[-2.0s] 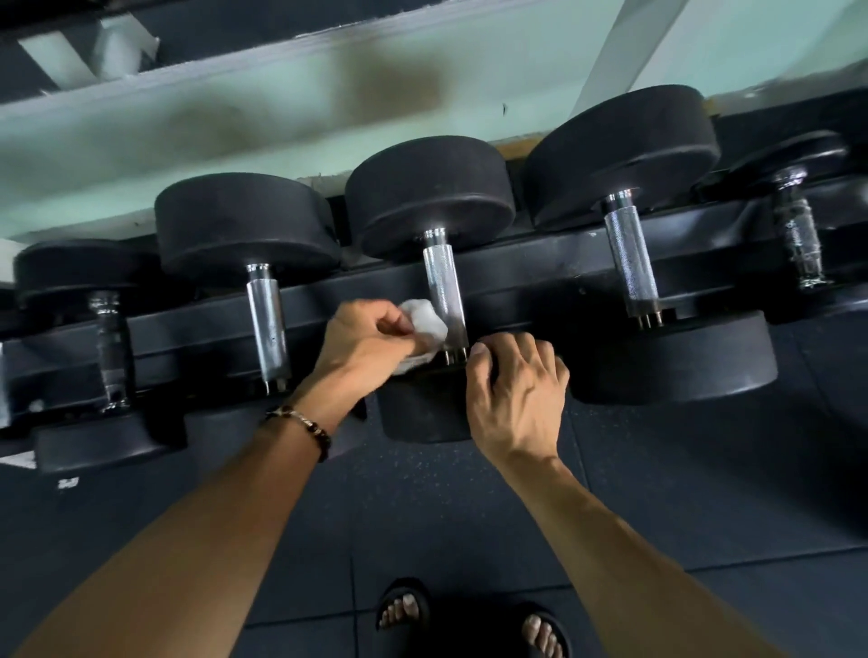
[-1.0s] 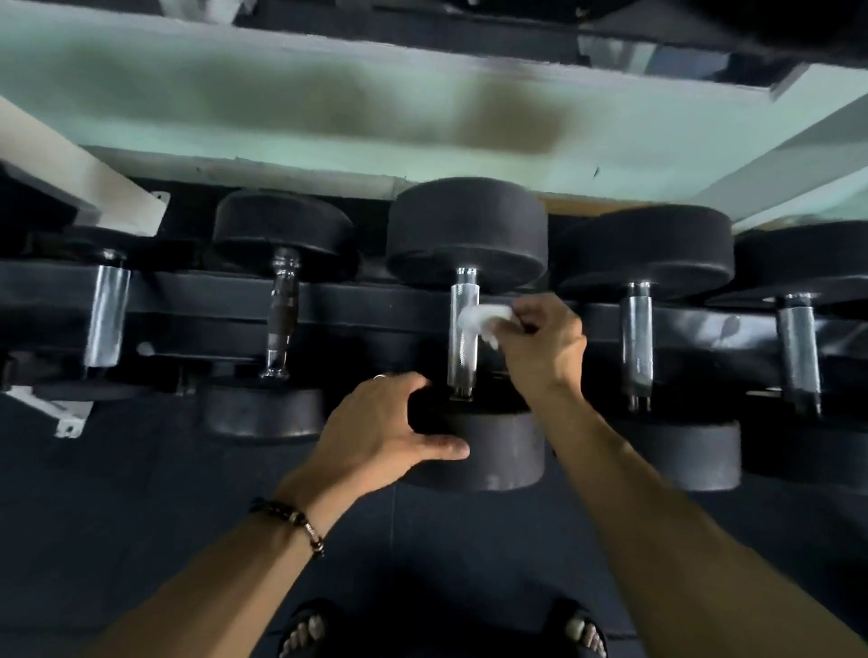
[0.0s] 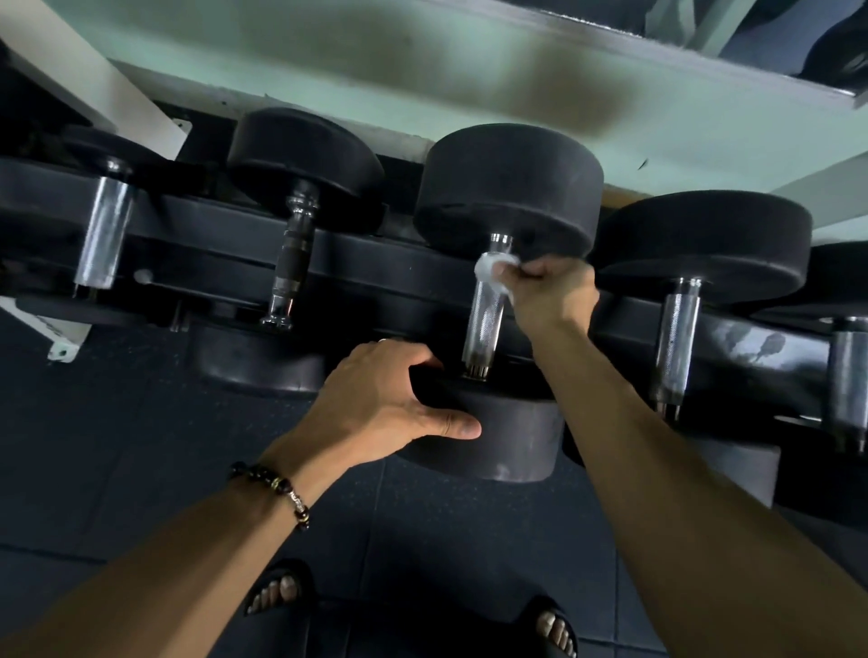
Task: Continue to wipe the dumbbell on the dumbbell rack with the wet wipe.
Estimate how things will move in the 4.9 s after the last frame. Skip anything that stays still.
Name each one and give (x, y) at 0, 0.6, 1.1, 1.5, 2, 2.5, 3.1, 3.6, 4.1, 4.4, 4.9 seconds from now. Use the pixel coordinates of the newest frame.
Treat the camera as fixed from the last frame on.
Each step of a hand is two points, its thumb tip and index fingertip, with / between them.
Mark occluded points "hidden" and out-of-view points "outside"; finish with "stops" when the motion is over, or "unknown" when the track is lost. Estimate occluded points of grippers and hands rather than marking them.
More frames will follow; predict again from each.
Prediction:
white wet wipe: (494, 269) (489, 305) (480, 363) (483, 360) (492, 335) (488, 365) (496, 313) (508, 260) (502, 297) (494, 272) (479, 355)
right hand: (496, 263)/(507, 274) (486, 298)/(502, 317) (475, 369)/(504, 375) (477, 365)/(494, 374) (498, 349)/(491, 351) (500, 375)/(491, 356) (490, 318)/(502, 302) (502, 249)/(512, 262) (493, 312)/(477, 300) (497, 291)/(480, 275) (497, 377)/(474, 366)

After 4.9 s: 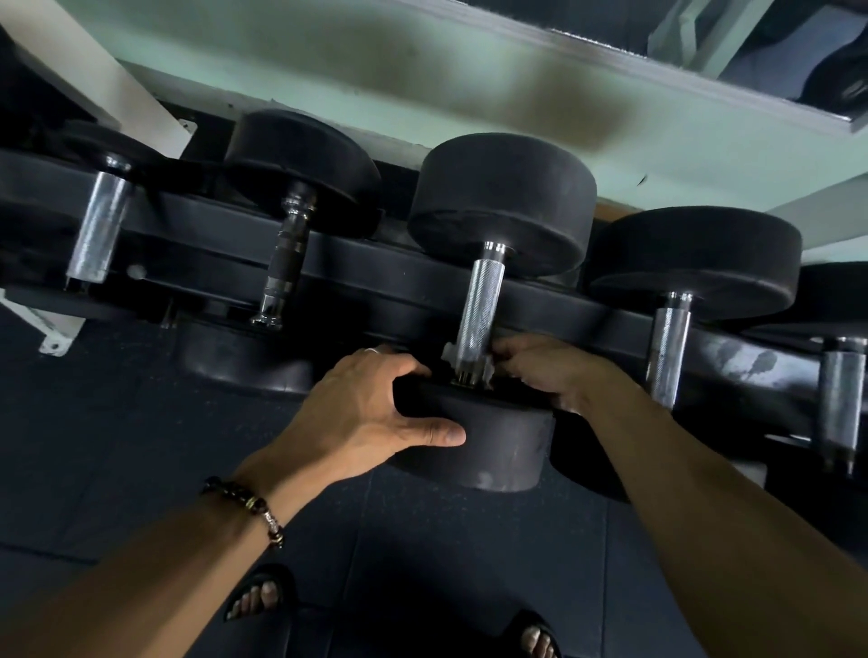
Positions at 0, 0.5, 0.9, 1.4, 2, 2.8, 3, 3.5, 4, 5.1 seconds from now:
white wet wipe: (469, 362) (500, 303) (507, 279) (486, 346) (478, 272) (459, 298) (466, 270) (452, 326) (448, 342) (476, 348)
left hand: (467, 439)/(436, 376) (467, 438)/(435, 373) (468, 439)/(434, 373) (478, 380)/(447, 309) (473, 267)/(462, 259) (471, 286)/(475, 294) (473, 266)/(489, 274) (460, 321)/(465, 327) (448, 345)/(470, 349) (488, 344)/(462, 331)
right hand: (486, 385)/(464, 374) (490, 322)/(482, 306) (499, 294)/(498, 284) (501, 348)/(486, 334) (497, 392)/(523, 360) (496, 398)/(508, 367) (497, 398)/(509, 367) (500, 395)/(511, 371) (500, 394)/(509, 371) (499, 398)/(505, 376)

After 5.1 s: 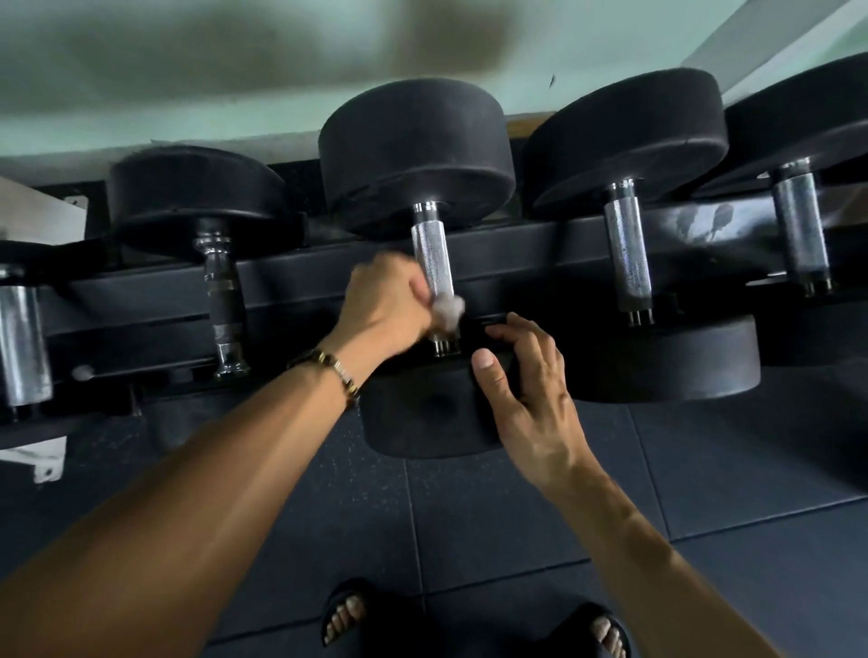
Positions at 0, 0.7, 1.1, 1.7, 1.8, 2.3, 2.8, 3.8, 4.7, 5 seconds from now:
white wet wipe: (446, 313) (430, 223) (431, 234) (452, 303) (460, 303) (452, 342) (456, 295) (220, 337) (207, 320) (206, 351)
left hand: (456, 305)/(426, 302) (429, 227)/(420, 245) (448, 238)/(434, 235) (446, 303)/(449, 291) (454, 300)/(464, 292) (426, 337)/(454, 341) (459, 286)/(450, 291) (194, 406)/(165, 352) (191, 419)/(170, 382) (191, 420)/(170, 388)
right hand: (481, 355)/(482, 330) (482, 357)/(481, 332) (481, 355)/(483, 331) (479, 354)/(482, 332) (481, 353)/(483, 331) (479, 353)/(484, 330) (479, 356)/(480, 332) (229, 343)/(219, 338) (227, 327)/(225, 328) (210, 356)/(209, 359)

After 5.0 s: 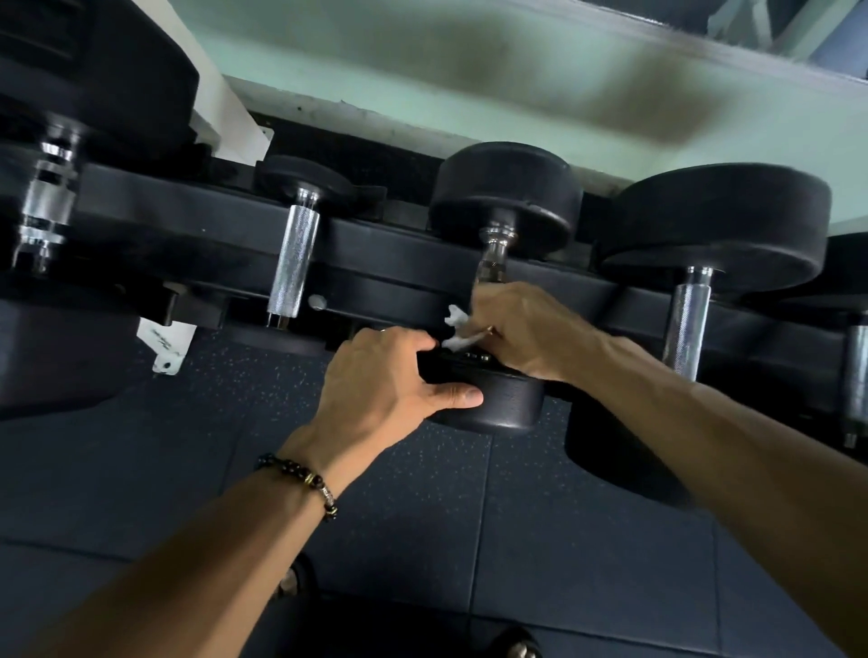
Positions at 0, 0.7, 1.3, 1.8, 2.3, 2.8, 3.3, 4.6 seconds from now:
white wet wipe: (461, 328) (466, 311) (489, 304) (503, 251) (491, 319) (512, 285) stops
left hand: (490, 395)/(435, 352) (486, 394)/(433, 340) (487, 394)/(432, 339) (486, 392)/(431, 335) stops
right hand: (467, 335)/(457, 336) (470, 321)/(470, 315) (497, 309)/(504, 316) (501, 247)/(506, 276) (481, 318)/(499, 330) (502, 284)/(497, 299) (499, 293)/(494, 300) (494, 300)/(485, 291)

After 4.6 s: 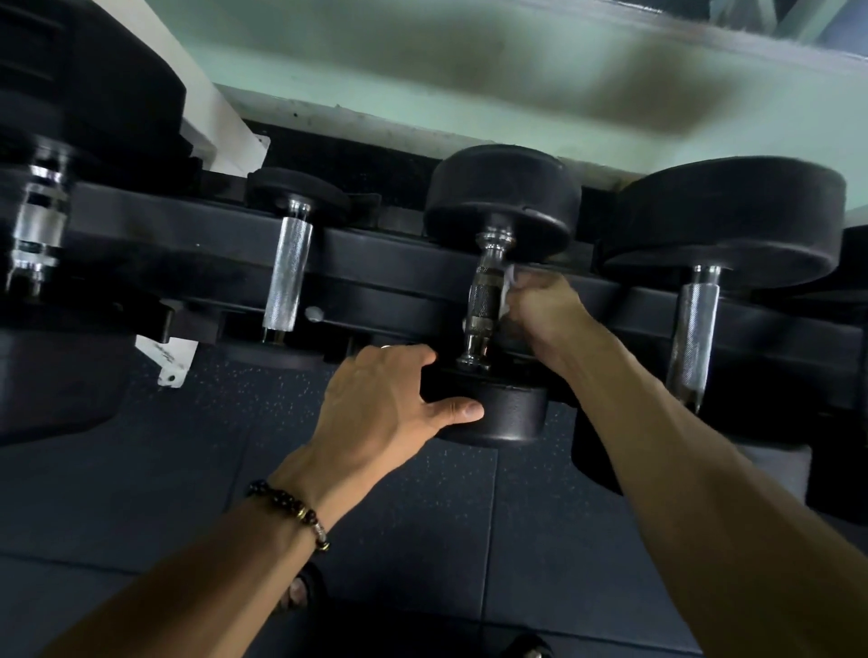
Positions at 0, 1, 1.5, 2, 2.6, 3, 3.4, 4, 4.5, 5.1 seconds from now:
white wet wipe: (507, 289) (481, 316) (487, 240) (479, 285) (465, 286) (457, 302) (461, 288) (457, 312) (479, 336) (504, 275)
left hand: (488, 401)/(434, 342) (477, 336)/(480, 321) (486, 251)/(483, 273) (480, 261)/(480, 298) (466, 267)/(473, 255) (455, 317)/(481, 303) (478, 285)/(465, 272) (477, 305)/(472, 306) (484, 352)/(469, 338) (509, 289)/(502, 286)
right hand: (494, 306)/(484, 298) (493, 326)/(490, 312) (492, 376)/(489, 359) stops

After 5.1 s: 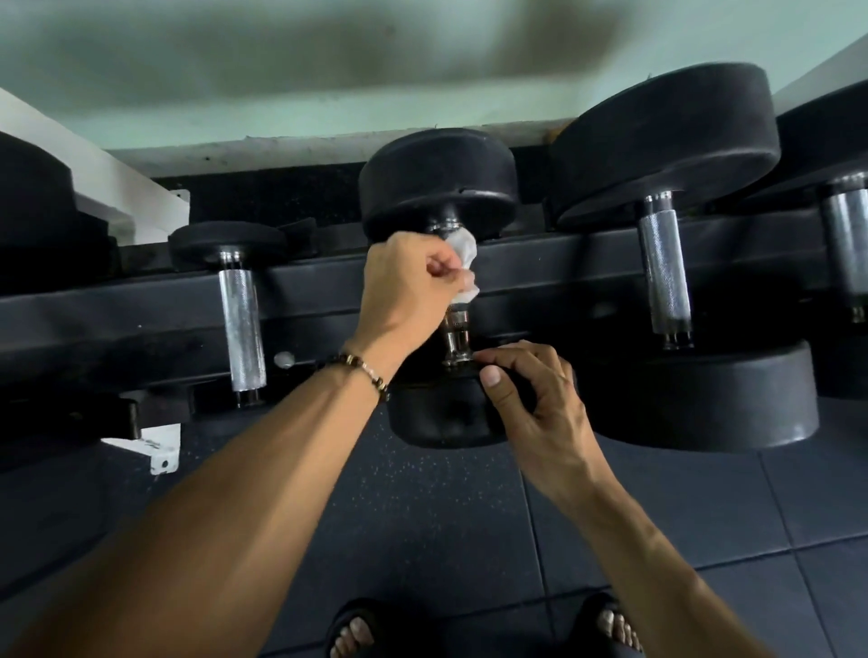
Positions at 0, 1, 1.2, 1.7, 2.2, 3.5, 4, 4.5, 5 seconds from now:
white wet wipe: (462, 263) (428, 308) (444, 255) (456, 258) (428, 272) (426, 316) (435, 305) (433, 255) (479, 333)
left hand: (472, 276)/(464, 275) (439, 318)/(440, 314) (444, 241)/(447, 245) (448, 253)/(439, 266) (434, 274)/(426, 268) (423, 330)/(436, 311) (427, 313)/(441, 293) (432, 251)/(435, 254) (467, 330)/(464, 334)

